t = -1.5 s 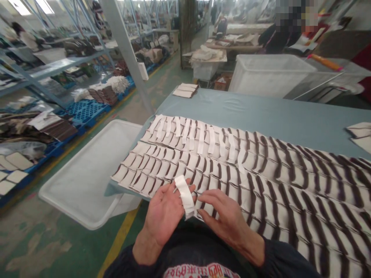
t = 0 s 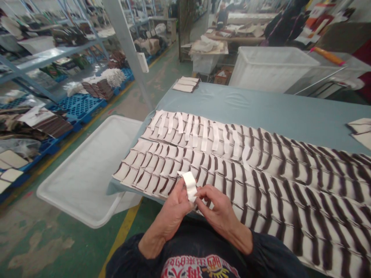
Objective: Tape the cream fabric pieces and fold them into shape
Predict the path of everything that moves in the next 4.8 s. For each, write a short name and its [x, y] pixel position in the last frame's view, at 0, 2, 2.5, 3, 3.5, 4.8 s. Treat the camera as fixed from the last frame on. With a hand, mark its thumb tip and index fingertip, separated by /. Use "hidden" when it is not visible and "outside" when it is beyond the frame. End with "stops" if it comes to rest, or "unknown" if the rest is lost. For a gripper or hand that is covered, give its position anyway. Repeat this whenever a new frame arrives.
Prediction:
bundle of white tape strips: [191, 188] hidden hidden hidden [114, 210] [122, 214]
white tape strip: hidden [205, 128] [173, 125] [150, 152] [147, 163] [149, 163]
right hand: [199, 198]/[198, 202] [212, 117]/[212, 120] [177, 115]/[179, 118] [152, 162]/[151, 163] [143, 181]/[141, 174] [128, 222]/[123, 226]

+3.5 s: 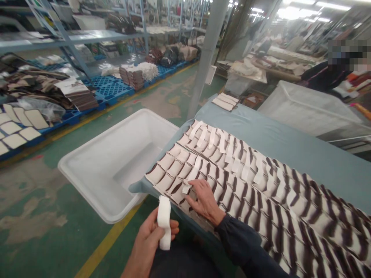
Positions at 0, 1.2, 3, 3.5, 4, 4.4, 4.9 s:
bundle of white tape strips: [165, 222] [190, 238] hidden hidden [174, 235] [182, 237] [196, 237]
white tape strip: hidden hidden [239, 144] [232, 152] [215, 183] [214, 188] [214, 188]
left hand: [167, 228]/[164, 208] [189, 228]/[198, 218] unknown
right hand: [188, 194]/[187, 185] [197, 251]/[193, 254] [251, 138]/[248, 142] [240, 148]/[238, 152] [209, 200]/[208, 202] [215, 213]/[212, 205] [210, 251]/[205, 248]

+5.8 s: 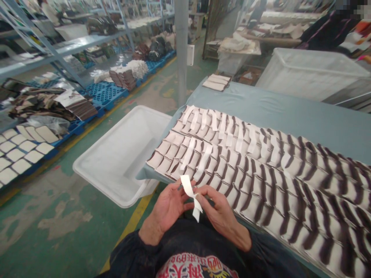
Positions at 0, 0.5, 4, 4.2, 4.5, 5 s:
bundle of white tape strips: [191, 195] [203, 191] hidden [208, 211] [207, 206] [208, 212]
left hand: [181, 184]/[189, 180] [183, 189]/[192, 207] unknown
right hand: [198, 194]/[198, 202] [205, 186]/[203, 194] [227, 170]/[225, 173] [224, 181]/[222, 178] [231, 197]/[227, 189] [213, 214]/[208, 209]

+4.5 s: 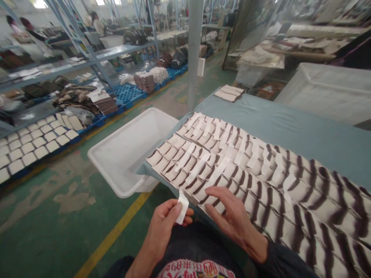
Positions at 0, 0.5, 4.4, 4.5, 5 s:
bundle of white tape strips: [182, 207] [181, 212] hidden hidden [146, 206]
white tape strip: hidden hidden [194, 149] [193, 150] [190, 156]
left hand: [182, 203]/[187, 209] [183, 215]/[190, 210] unknown
right hand: [208, 203]/[204, 194] [185, 215]/[181, 209] [191, 157]/[191, 160] [190, 160]/[189, 163] [186, 167]/[185, 168]

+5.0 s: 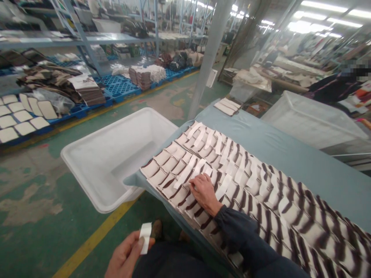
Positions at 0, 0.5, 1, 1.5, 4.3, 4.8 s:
bundle of white tape strips: [145, 236] [154, 233] [171, 230] [175, 226] hidden hidden
white tape strip: hidden hidden hidden hidden [232, 158] [222, 174]
left hand: [145, 237]/[150, 235] [154, 231]/[160, 229] [175, 237]/[183, 225] [177, 235]/[184, 222] unknown
right hand: [191, 183]/[190, 185] [188, 205]/[187, 198] [174, 236]/[169, 230] [179, 235]/[174, 228] [246, 149]/[243, 154] [234, 169]/[231, 173]

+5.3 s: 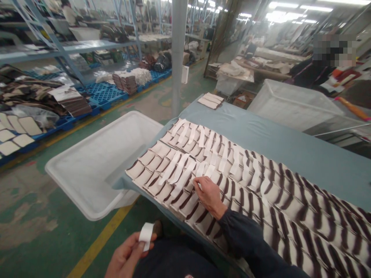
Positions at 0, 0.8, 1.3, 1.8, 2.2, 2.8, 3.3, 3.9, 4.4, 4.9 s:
bundle of white tape strips: hidden [138, 236] [161, 243] [191, 223] [211, 219] [228, 236] [237, 242] [231, 259] [227, 225] [218, 206]
white tape strip: hidden hidden hidden hidden hidden hidden hidden [246, 232] [251, 181] [244, 163]
right hand: [196, 182]/[194, 184] [190, 196]/[191, 190] [170, 216]/[152, 232] [206, 197]/[200, 201] [224, 191]/[221, 199] [252, 212]/[247, 209] [240, 257]/[238, 252] [258, 223]/[251, 230] [266, 168]/[259, 173] [261, 145]/[257, 149]

